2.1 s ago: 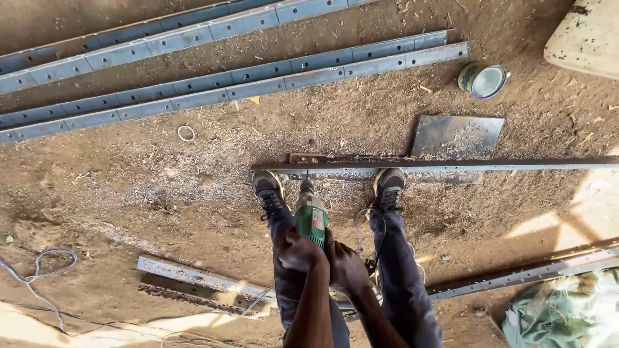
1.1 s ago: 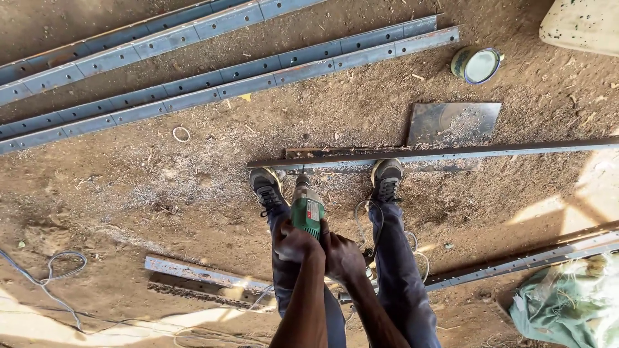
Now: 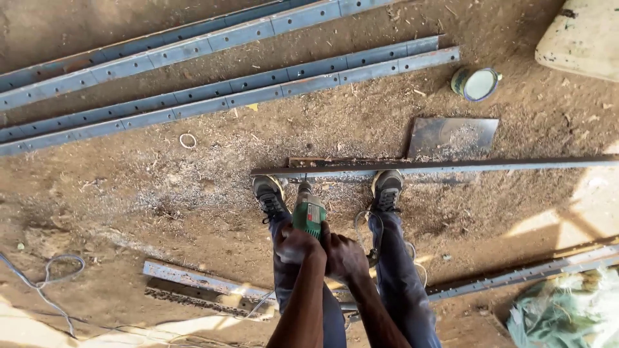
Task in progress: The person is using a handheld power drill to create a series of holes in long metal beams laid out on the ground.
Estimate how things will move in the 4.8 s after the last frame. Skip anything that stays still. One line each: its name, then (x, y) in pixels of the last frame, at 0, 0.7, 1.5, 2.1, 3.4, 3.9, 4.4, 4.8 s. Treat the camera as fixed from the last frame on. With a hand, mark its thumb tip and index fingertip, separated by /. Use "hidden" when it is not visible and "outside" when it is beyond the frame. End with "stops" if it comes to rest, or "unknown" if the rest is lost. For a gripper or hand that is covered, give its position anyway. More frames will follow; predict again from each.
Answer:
left hand: (280, 225)/(296, 228) (285, 222)/(288, 222) (285, 219)/(289, 216) (287, 217)/(289, 215) (291, 219)/(294, 213) (287, 218)/(290, 214) stops

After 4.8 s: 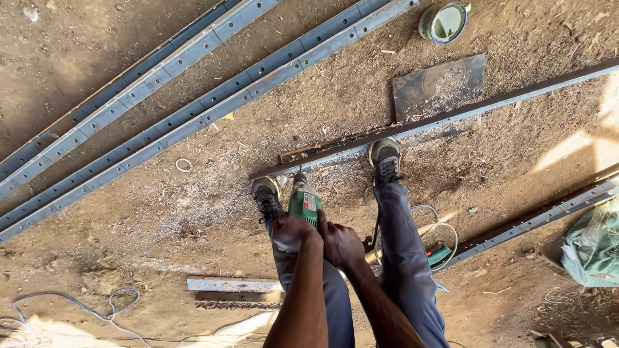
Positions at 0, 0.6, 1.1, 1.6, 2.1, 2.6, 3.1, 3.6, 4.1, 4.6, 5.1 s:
green power drill: (304, 202) (305, 202) (304, 205) (304, 214) (342, 262) (320, 240) (305, 228) (305, 227) (299, 227) (295, 221) (293, 214)
left hand: (284, 217)/(285, 212) (281, 225)/(282, 220) (284, 221)/(285, 215) (282, 223)/(285, 225) (332, 234)/(342, 240) (306, 216)/(314, 216) (289, 206)/(298, 203) (289, 205)/(297, 204) (287, 231)/(287, 226) (273, 232)/(282, 229) (265, 230)/(273, 225)
right hand: (323, 240)/(323, 211) (322, 242)/(320, 214) (324, 243)/(322, 213) (324, 254)/(320, 219) (360, 301)/(360, 258) (332, 273)/(337, 237) (319, 255)/(319, 224) (325, 254)/(322, 220) (325, 254)/(316, 225) (313, 255)/(312, 225) (307, 250)/(306, 221)

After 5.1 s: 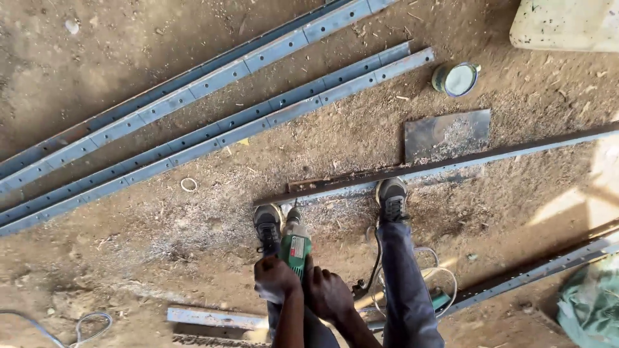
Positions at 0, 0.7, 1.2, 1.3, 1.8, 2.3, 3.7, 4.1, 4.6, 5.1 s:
left hand: (265, 261)/(273, 257) (265, 258)/(275, 254) (266, 253)/(275, 250) (266, 253)/(276, 249) (267, 249)/(276, 246) (270, 246)/(279, 246) (279, 237)/(284, 240) (294, 244)/(296, 244) (293, 243)/(298, 241) (296, 243)/(302, 238)

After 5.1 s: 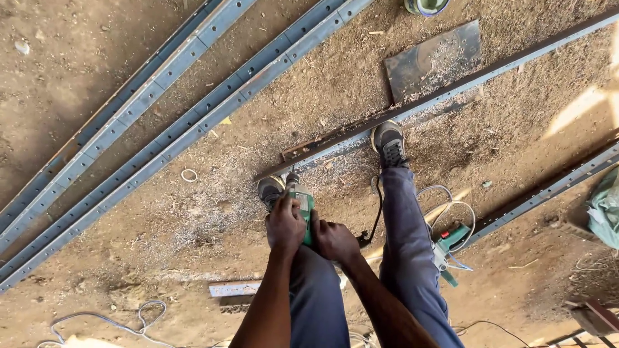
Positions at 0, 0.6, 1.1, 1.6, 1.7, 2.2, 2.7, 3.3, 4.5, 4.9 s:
green power drill: (301, 207) (299, 206) (298, 203) (298, 207) (298, 207) (301, 204) (302, 205) (299, 213) (354, 270) (278, 274)
left hand: (293, 207)/(298, 202) (286, 209)/(293, 206) (283, 209)/(292, 206) (317, 199)/(285, 198) (319, 200)/(286, 199) (323, 199)/(292, 201) (325, 195)/(294, 200) (315, 202)/(290, 202) (315, 247)/(329, 251) (247, 254)/(246, 251)
right hand: (317, 240)/(313, 211) (312, 239)/(309, 210) (312, 237)/(310, 210) (307, 239)/(311, 213) (308, 236)/(311, 210) (307, 237)/(313, 210) (313, 235)/(314, 208) (317, 234)/(314, 214) (381, 307)/(391, 269) (332, 277)/(314, 261)

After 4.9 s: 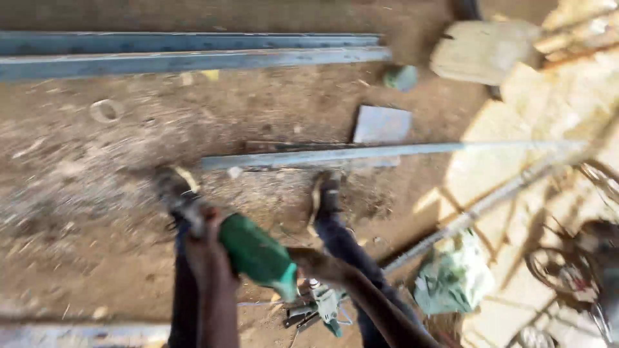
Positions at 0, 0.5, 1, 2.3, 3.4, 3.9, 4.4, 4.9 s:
green power drill: (251, 249) (259, 263) (278, 249) (278, 235) (338, 211) (319, 203) (318, 200) (312, 202)
long angle-iron beam with small holes: (372, 152) (374, 150) (364, 151) (400, 143) stops
left hand: (218, 213)/(208, 214) (229, 231)/(225, 227) (249, 219)/(254, 217) (246, 194)/(250, 201) (317, 178)/(326, 186) (304, 172)/(309, 178) (301, 173)/(309, 177) (294, 175)/(306, 177)
right hand: (294, 276)/(271, 256) (283, 149)/(278, 165) (278, 150)/(274, 155) (330, 270)/(316, 257) (350, 240)/(351, 218) (336, 235)/(340, 200) (335, 233)/(341, 198) (332, 237)/(333, 198)

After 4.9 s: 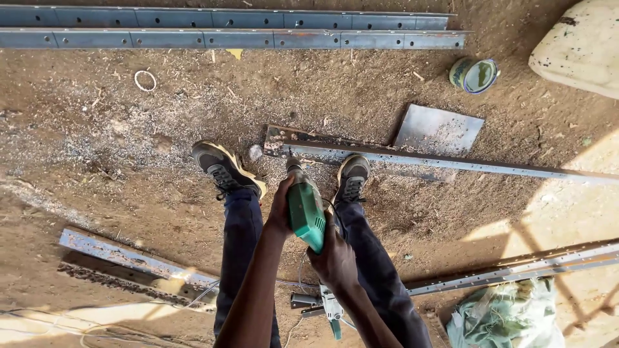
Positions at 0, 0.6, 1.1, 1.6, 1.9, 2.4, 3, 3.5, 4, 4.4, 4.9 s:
green power drill: (305, 208) (297, 196) (304, 187) (302, 184) (300, 184) (305, 224) (304, 209) (299, 210) (292, 210) (292, 201) (305, 192)
left hand: (293, 176)/(308, 180) (272, 205)/(282, 201) (283, 184)/(289, 188) (284, 190)/(293, 184) (286, 188)/(293, 181) (316, 187)/(312, 200) (311, 175)/(310, 184) (305, 177)/(307, 182) (291, 180)/(291, 184) (277, 205)/(278, 201) (307, 198)/(311, 199)
right hand: (315, 250)/(328, 210) (303, 240)/(314, 203) (302, 237)/(319, 199) (294, 235)/(313, 199) (288, 234)/(311, 201) (308, 273)/(326, 229) (311, 253)/(324, 212) (303, 251)/(320, 213) (294, 239)/(312, 212) (296, 244)/(308, 217) (321, 247)/(323, 206)

